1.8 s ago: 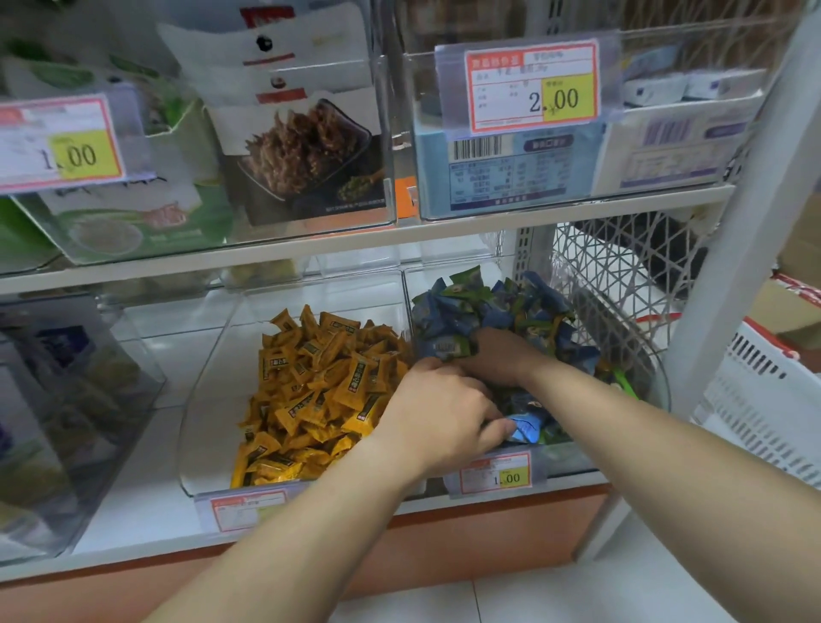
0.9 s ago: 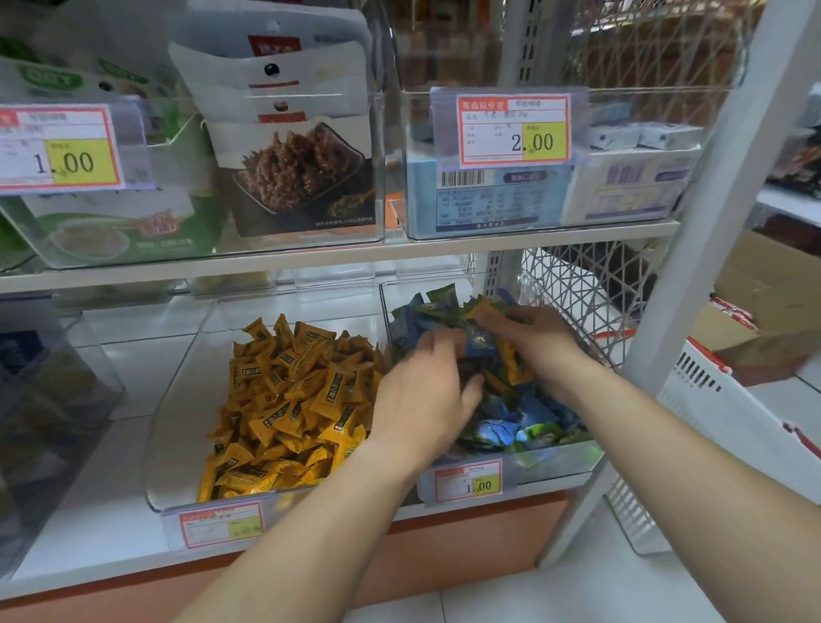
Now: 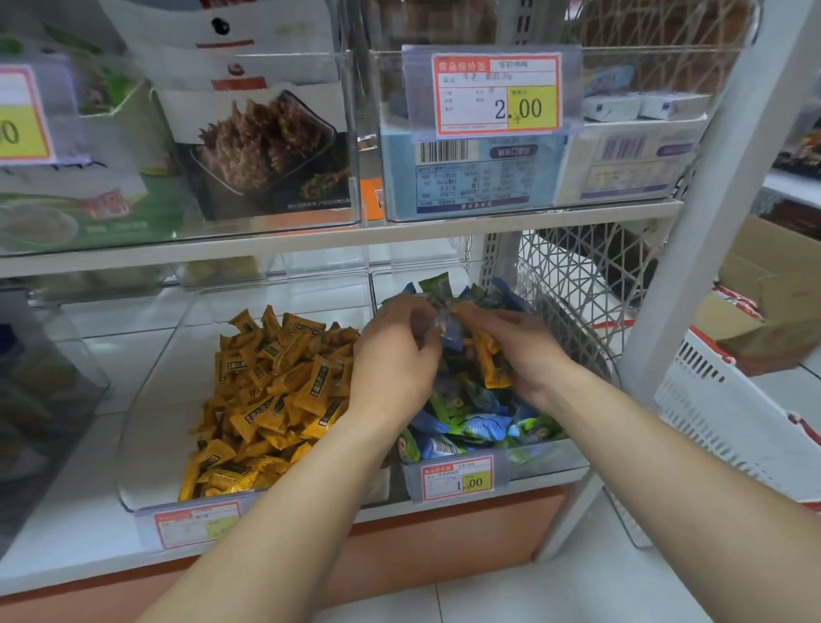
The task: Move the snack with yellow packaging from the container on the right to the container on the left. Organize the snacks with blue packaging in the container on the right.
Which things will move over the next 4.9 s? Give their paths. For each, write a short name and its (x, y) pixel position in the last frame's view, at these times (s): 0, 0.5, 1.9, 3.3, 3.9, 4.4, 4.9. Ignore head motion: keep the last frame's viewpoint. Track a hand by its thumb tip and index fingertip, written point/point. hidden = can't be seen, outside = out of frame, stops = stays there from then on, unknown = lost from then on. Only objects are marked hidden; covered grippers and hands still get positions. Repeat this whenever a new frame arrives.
bunch of yellow snack packets: (488, 356) (467, 332) hidden hidden hidden hidden hidden
yellow snack packet: hidden hidden hidden (487, 384) (476, 319) (435, 322) (335, 343)
left hand: (435, 323)/(432, 314) (510, 370)/(438, 272) (387, 341)/(382, 326) (488, 382)/(482, 375) (470, 322)/(472, 307) (453, 336)/(444, 310) (351, 338)/(338, 312)
right hand: (462, 307)/(459, 327) (457, 277)/(455, 290) (466, 323)/(448, 297) (485, 422)/(478, 403) (482, 411)/(486, 362) (447, 335)/(447, 305) (460, 364)/(441, 358)

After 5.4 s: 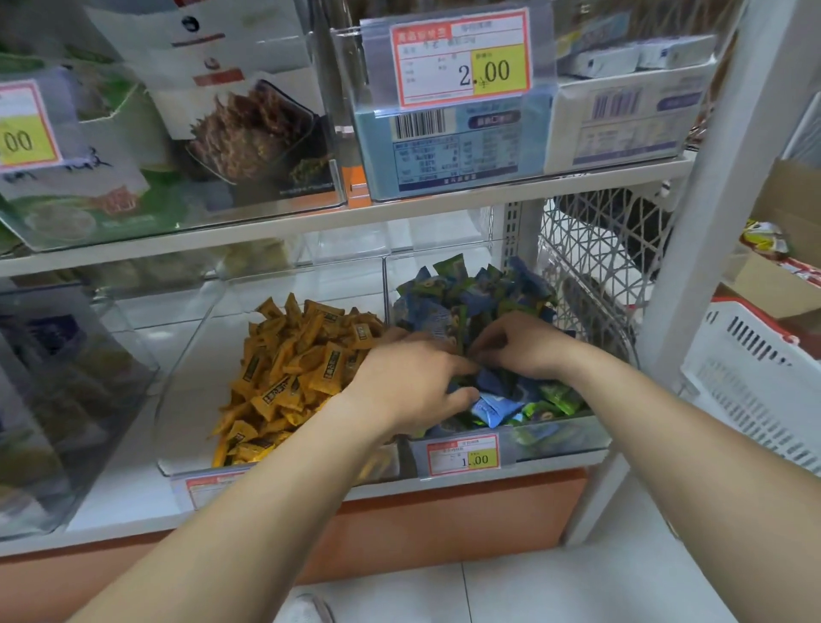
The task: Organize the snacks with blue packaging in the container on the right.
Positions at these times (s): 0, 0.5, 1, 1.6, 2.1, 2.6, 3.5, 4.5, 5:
yellow snack packet: hidden (486, 310) (445, 324) (444, 334) (448, 323) (454, 300) (463, 328) stops
yellow snack packet: hidden hidden hidden hidden (529, 335) (462, 334) hidden hidden hidden
left hand: (483, 382)/(482, 357) (483, 372)/(469, 362) (455, 335)/(442, 311) (454, 347)/(444, 328) (458, 337)/(447, 315) (460, 305)/(454, 291) (478, 340)/(462, 311) (479, 342)/(461, 306) (478, 341)/(455, 299)
right hand: (473, 356)/(464, 357) (504, 282)/(500, 288) (482, 352)/(506, 363) (458, 367)/(491, 345) (523, 323)/(503, 309) (463, 320)/(463, 295) (562, 350)/(547, 317) (492, 343)/(513, 358) (484, 352)/(516, 364)

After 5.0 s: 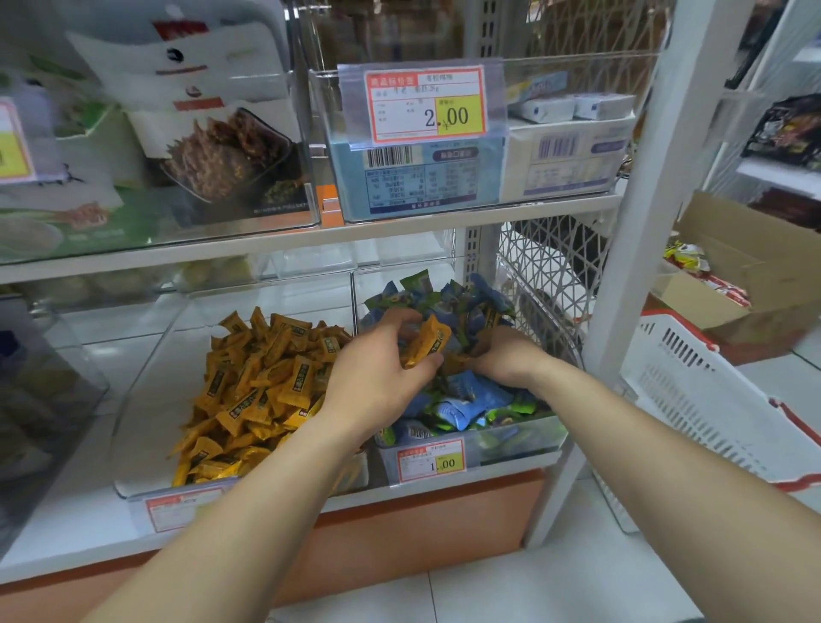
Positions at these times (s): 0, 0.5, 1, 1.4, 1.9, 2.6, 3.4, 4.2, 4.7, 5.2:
yellow snack packet: (428, 342) (423, 328) (395, 329) (341, 318) hidden hidden hidden hidden hidden hidden
yellow snack packet: (481, 342) (492, 304) (437, 317) (369, 314) hidden hidden hidden hidden hidden hidden
yellow snack packet: hidden hidden hidden hidden hidden (476, 320) (413, 346) (411, 347) (415, 347) (398, 298)
bunch of yellow snack packets: hidden hidden hidden hidden hidden hidden hidden (453, 338) (455, 352) (451, 303)
left hand: (443, 352)/(421, 313) (438, 327)/(415, 304) (414, 320)/(399, 314) (391, 312)/(352, 307) (316, 330)/(283, 282) (462, 371)/(443, 355) (421, 342)/(418, 330) (422, 346)/(418, 335) (425, 343)/(419, 337) (398, 288)/(390, 298)
right hand: (448, 363)/(477, 374) (481, 310)/(494, 298) (437, 327)/(424, 326) (376, 350)/(371, 371) (478, 326)/(475, 326) (463, 330)/(475, 305) (450, 311)/(453, 320) (466, 334)/(458, 330) (422, 340)/(454, 352) (457, 295)/(455, 280)

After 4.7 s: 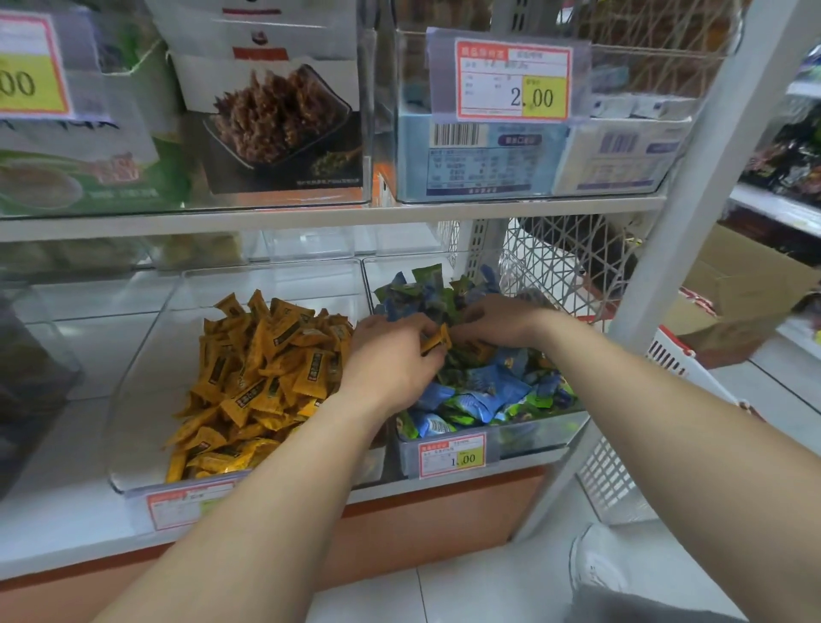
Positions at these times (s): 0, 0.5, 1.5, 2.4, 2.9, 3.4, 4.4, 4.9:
yellow snack packet: (436, 339) (424, 288) (322, 301) hidden hidden hidden hidden hidden
bunch of yellow snack packets: (471, 347) (474, 296) (340, 326) hidden hidden hidden hidden hidden
bunch of blue and green snack packets: (477, 370) (477, 370) (477, 370) (478, 348) (478, 343) (474, 340) (481, 307) (480, 312)
left hand: (448, 336)/(439, 330) (427, 278)/(416, 288) (351, 328)/(318, 291) (493, 372)/(422, 332) (488, 357)/(427, 338) (457, 322)/(425, 345) (463, 287)/(457, 310) (454, 345)/(443, 305)
right hand: (439, 332)/(468, 346) (482, 289)/(480, 273) (533, 323)/(537, 296) (467, 338)/(488, 352) (476, 325)/(495, 340) (488, 322)/(478, 337) (503, 286)/(482, 308) (486, 335)/(491, 320)

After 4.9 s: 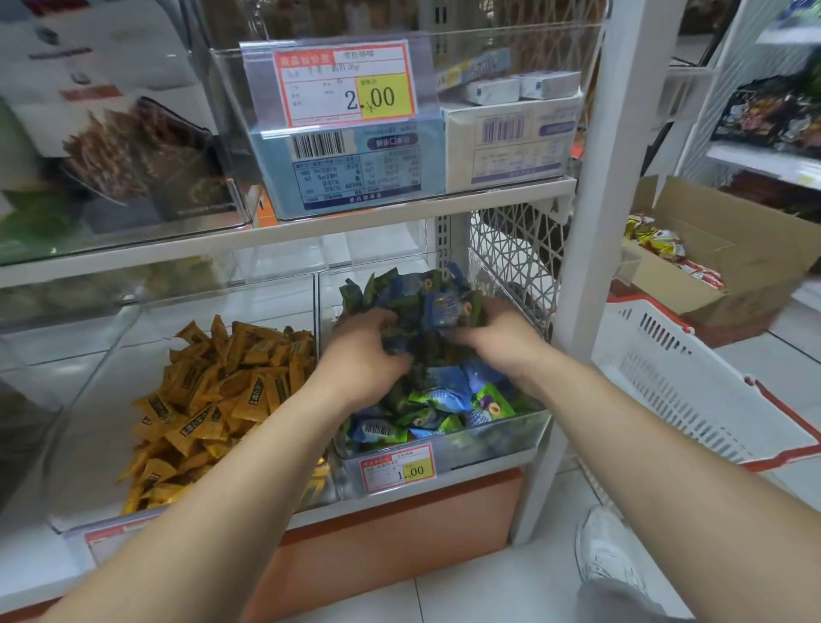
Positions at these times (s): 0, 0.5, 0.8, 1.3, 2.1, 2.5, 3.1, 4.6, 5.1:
bunch of blue and green snack packets: (427, 312) (434, 301) (415, 302) (416, 350) stops
yellow snack packet: hidden hidden hidden hidden (434, 345) (443, 342) (427, 317) (304, 321) (315, 319)
left hand: (406, 349)/(395, 309) (432, 320)/(405, 283) (416, 303)/(408, 291) (366, 331)/(382, 305) (438, 363)/(428, 337) (441, 363)/(437, 352) (430, 292)/(425, 293) (312, 306)/(306, 303) (321, 300)/(317, 299)
right hand: (441, 335)/(444, 319) (464, 303)/(464, 272) (424, 328)/(429, 284) (441, 334)/(451, 342) (447, 342)/(441, 350) (443, 346)/(436, 351) (444, 301)/(443, 290) (390, 331)/(369, 314) (392, 326)/(383, 326)

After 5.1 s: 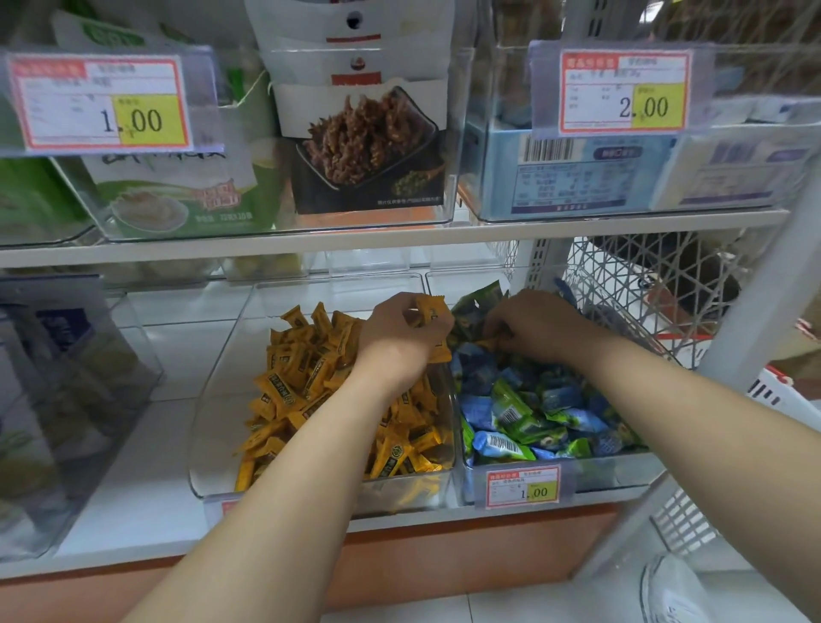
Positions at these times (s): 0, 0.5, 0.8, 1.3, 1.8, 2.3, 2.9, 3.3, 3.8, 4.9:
yellow snack packet: (435, 325) (443, 315) (463, 314) (353, 296) hidden hidden hidden hidden hidden hidden
pair of yellow snack packets: (491, 343) (519, 328) (500, 343) (368, 308) hidden hidden hidden hidden hidden hidden
yellow snack packet: hidden hidden hidden hidden hidden (457, 339) (444, 300) (396, 335) hidden hidden
yellow snack packet: hidden hidden hidden hidden hidden hidden hidden hidden (450, 336) (470, 286)
left hand: (449, 306)/(438, 305) (458, 293)/(451, 300) (481, 297)/(479, 303) (387, 312)/(359, 277) (466, 364)/(447, 335) (464, 363)/(448, 324) (463, 308)/(449, 285) (420, 325)/(405, 298) (472, 372)/(449, 323) (456, 307)/(445, 273)
right hand: (495, 340)/(485, 338) (534, 320)/(539, 316) (507, 329)/(512, 325) (466, 252)/(468, 252) (476, 379)/(469, 365) (478, 372)/(462, 368) (460, 301)/(461, 288) (437, 349)/(433, 329) (456, 329)/(454, 315) (445, 288)/(443, 302)

